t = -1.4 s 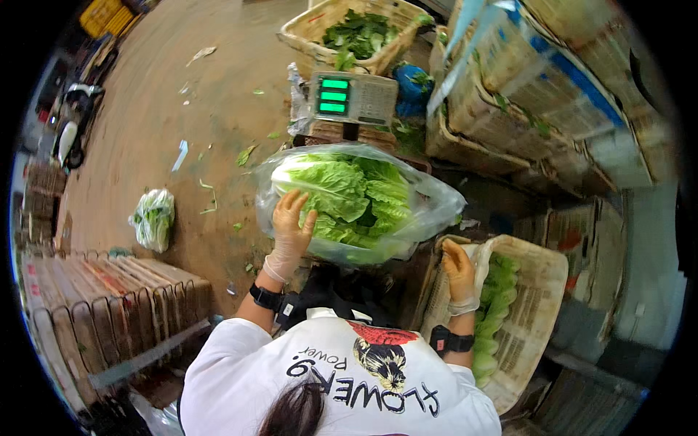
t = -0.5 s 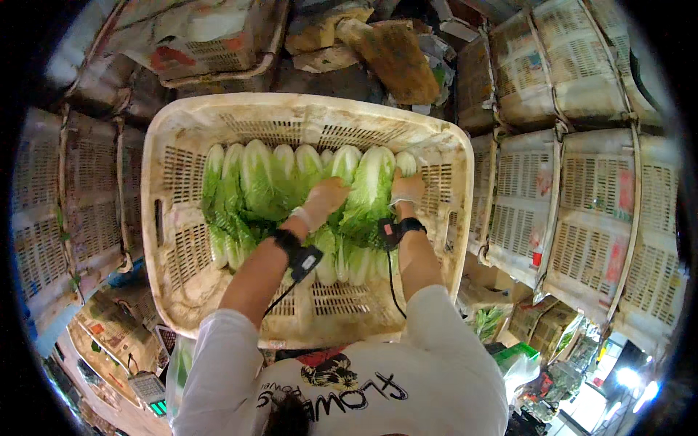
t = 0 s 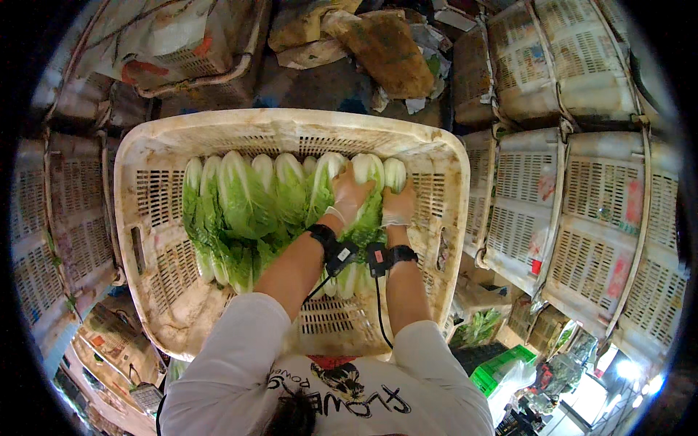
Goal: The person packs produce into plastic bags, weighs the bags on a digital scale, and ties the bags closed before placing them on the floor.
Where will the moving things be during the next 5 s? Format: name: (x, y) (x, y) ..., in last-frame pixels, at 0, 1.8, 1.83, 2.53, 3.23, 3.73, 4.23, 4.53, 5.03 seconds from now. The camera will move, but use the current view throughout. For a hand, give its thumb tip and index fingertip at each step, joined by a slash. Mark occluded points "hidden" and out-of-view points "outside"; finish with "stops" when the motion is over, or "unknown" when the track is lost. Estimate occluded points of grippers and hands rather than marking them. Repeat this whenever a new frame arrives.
clear plastic bag of cabbages: outside outside outside outside (212, 431) (221, 422) (208, 412) (209, 401) (205, 387)
napa cabbage: (365, 202) outside outside (195, 390) (200, 397) (218, 403) hidden hidden hidden
napa cabbage: hidden hidden hidden hidden hidden hidden hidden (214, 338) (247, 252)
left hand: (374, 184)/(346, 159) outside outside (195, 368)/(179, 359) (196, 379)/(181, 371) (218, 388)/(197, 385) (219, 398)/(198, 389) (211, 409)/(199, 398) (206, 409)/(191, 403)
right hand: (389, 187)/(411, 180) (188, 380)/(170, 360) (189, 392)/(171, 372) (170, 409)/(176, 409) (163, 390)/(169, 386) (200, 397)/(198, 381) (177, 409)/(184, 410) (178, 412)/(181, 412) (245, 262)/(234, 260)

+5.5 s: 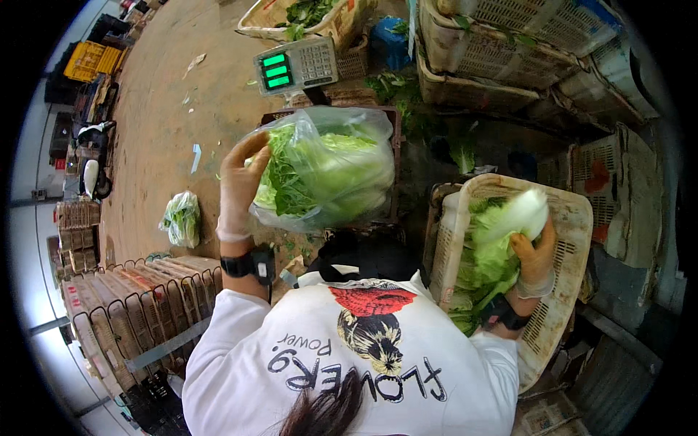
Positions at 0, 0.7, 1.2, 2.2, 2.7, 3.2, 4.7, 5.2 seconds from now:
clear plastic bag of cabbages: (324, 167) (299, 170) (309, 157) (314, 157) (324, 152) (342, 159) (289, 164) (288, 167)
napa cabbage: (504, 233) (291, 122) (344, 133) (347, 125) stops
napa cabbage: hidden hidden hidden hidden hidden (456, 280) (251, 196) (357, 181)
left hand: (273, 159)/(265, 132) (307, 135)/(309, 111) (349, 146)/(352, 132) (307, 137)/(308, 122) (331, 160)/(329, 155) (300, 184)/(301, 177) (265, 210)/(264, 180) (382, 194)/(383, 190)
right hand: (507, 228)/(519, 189) (363, 124)/(344, 117) (399, 91)/(383, 81) (488, 268)/(491, 265) (464, 291)/(471, 280) (433, 280)/(440, 267) (395, 112)/(379, 119) (374, 156)/(369, 151)

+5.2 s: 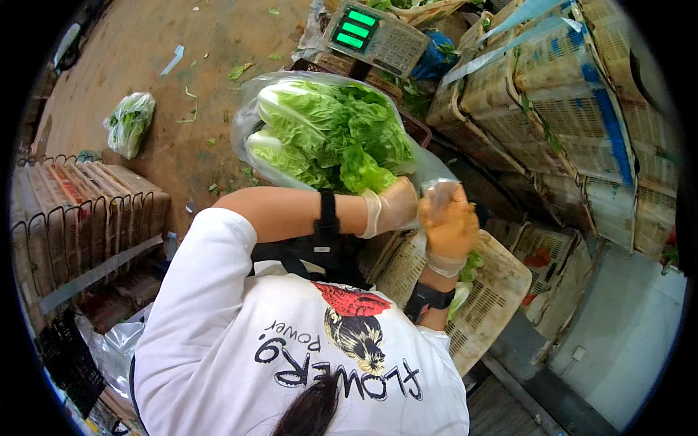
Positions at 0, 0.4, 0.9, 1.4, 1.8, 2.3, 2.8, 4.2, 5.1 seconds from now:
clear plastic bag of cabbages: (330, 142) (330, 144) (332, 147) (336, 145) (329, 143) (327, 139) (330, 136) (350, 117) (339, 130)
napa cabbage: (376, 183) (356, 182) hidden hidden hidden hidden hidden hidden hidden
left hand: (396, 207)/(397, 203) (370, 203)/(377, 194) (271, 107)/(271, 91) (260, 117)/(252, 107) (246, 106)/(243, 106) (252, 97)/(239, 87) (249, 72)/(251, 83) (241, 57)/(286, 11) (337, 186)/(333, 178)
right hand: (462, 205)/(443, 188) (449, 209)/(443, 205) (453, 212)/(434, 196) (452, 213)/(434, 195) (433, 203)/(424, 192) (426, 183)/(422, 175) (416, 176)/(414, 165) (484, 177)/(483, 126) (320, 174)/(294, 120)

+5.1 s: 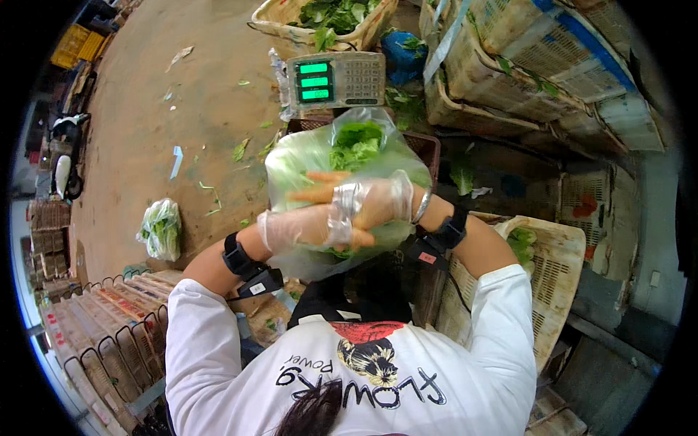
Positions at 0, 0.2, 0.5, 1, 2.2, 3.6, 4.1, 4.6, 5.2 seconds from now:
clear plastic bag of cabbages: (347, 185) (346, 185) (347, 178) (345, 192) (342, 179) (341, 186) (325, 188) stops
long blue-backed label strip: (147, 398) (147, 398) (147, 398) (147, 398) (147, 398) (147, 398) (147, 398) (153, 413) (164, 332)
left hand: (360, 246)/(356, 237) (332, 204)/(335, 200) (317, 115)/(321, 102) (287, 149)/(289, 147) (334, 146)/(343, 128) (226, 355)/(231, 354) (146, 404)/(144, 403) (128, 415)/(128, 410) (166, 360)/(154, 356)
right hand: (341, 243)/(298, 208) (341, 222)/(337, 199) (425, 165)/(393, 182) (405, 235)/(393, 248) (373, 166)/(360, 159) (379, 205)/(375, 182) (266, 240)/(259, 213) (240, 245)/(235, 231) (166, 374)/(146, 379)

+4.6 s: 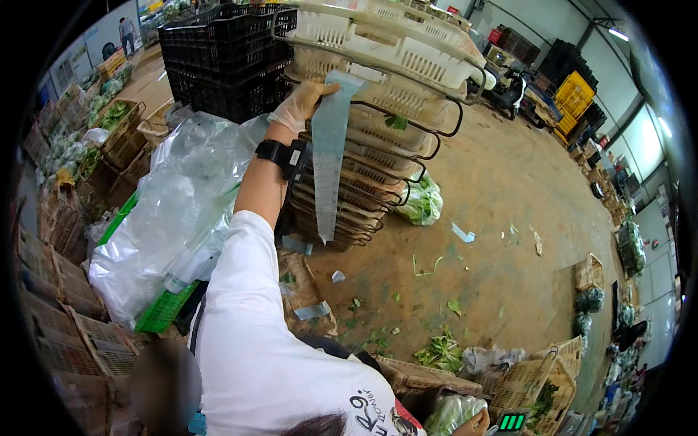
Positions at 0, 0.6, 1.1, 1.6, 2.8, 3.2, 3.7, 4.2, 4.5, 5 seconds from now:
long blue-backed label strip: (329, 150) (444, 324) (409, 346) (403, 322) (456, 303) (425, 308) (392, 260) (365, 238) (351, 227) (340, 207)
small white printed label: hidden (495, 338) (477, 370) outside hidden hidden hidden hidden hidden hidden
left hand: (339, 83)/(342, 87) (462, 352)/(472, 339) (449, 378)/(465, 372) (456, 323)/(461, 314) (526, 274)/(512, 272) (419, 241)/(442, 216) (395, 242)/(414, 216) (364, 219)/(370, 205) (355, 205)/(360, 193) (343, 169)/(349, 167)
right hand: (480, 414)/(486, 409) (468, 368)/(493, 363) (472, 384)/(470, 378) outside (453, 367)/(480, 343) (450, 316)/(480, 296) (403, 241)/(430, 214) (372, 214)/(391, 189) (358, 202)/(368, 185) (359, 159)/(359, 151)

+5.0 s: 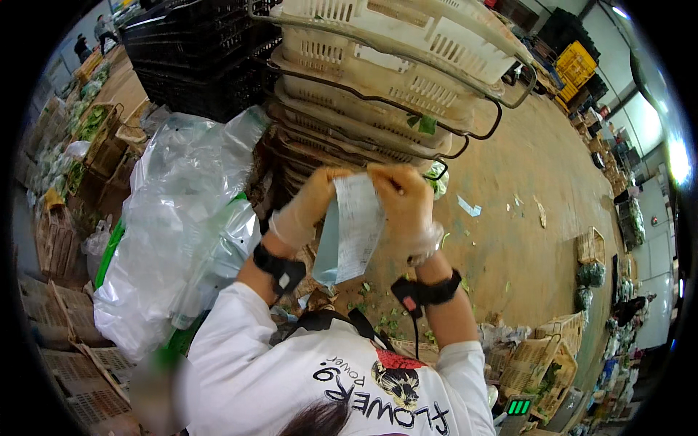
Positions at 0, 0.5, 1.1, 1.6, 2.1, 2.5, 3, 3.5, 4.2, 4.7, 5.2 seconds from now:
clear plastic bag of cabbages: (474, 415) (474, 415) (474, 415) (474, 415) (467, 409) (461, 412) (469, 423) (521, 416) (489, 225) (430, 199) (432, 195)
long blue-backed label strip: (353, 223) (332, 158) (330, 140) (319, 156) (319, 156) (319, 156) (319, 156) (319, 156) hidden hidden hidden
left hand: (360, 192)/(367, 187) (323, 119)/(330, 98) (303, 139)/(306, 133) (316, 277)/(318, 281) (379, 321)/(374, 317) (368, 347)/(362, 341) (411, 353)/(406, 345) (463, 336)/(453, 342) (414, 240)/(413, 252) (404, 272)/(408, 269) (405, 257)/(411, 262)
right hand: (380, 178)/(378, 167) (346, 87)/(347, 85) (354, 77)/(356, 73) (500, 356)/(517, 354) (451, 427)/(460, 423) outside outside unknown

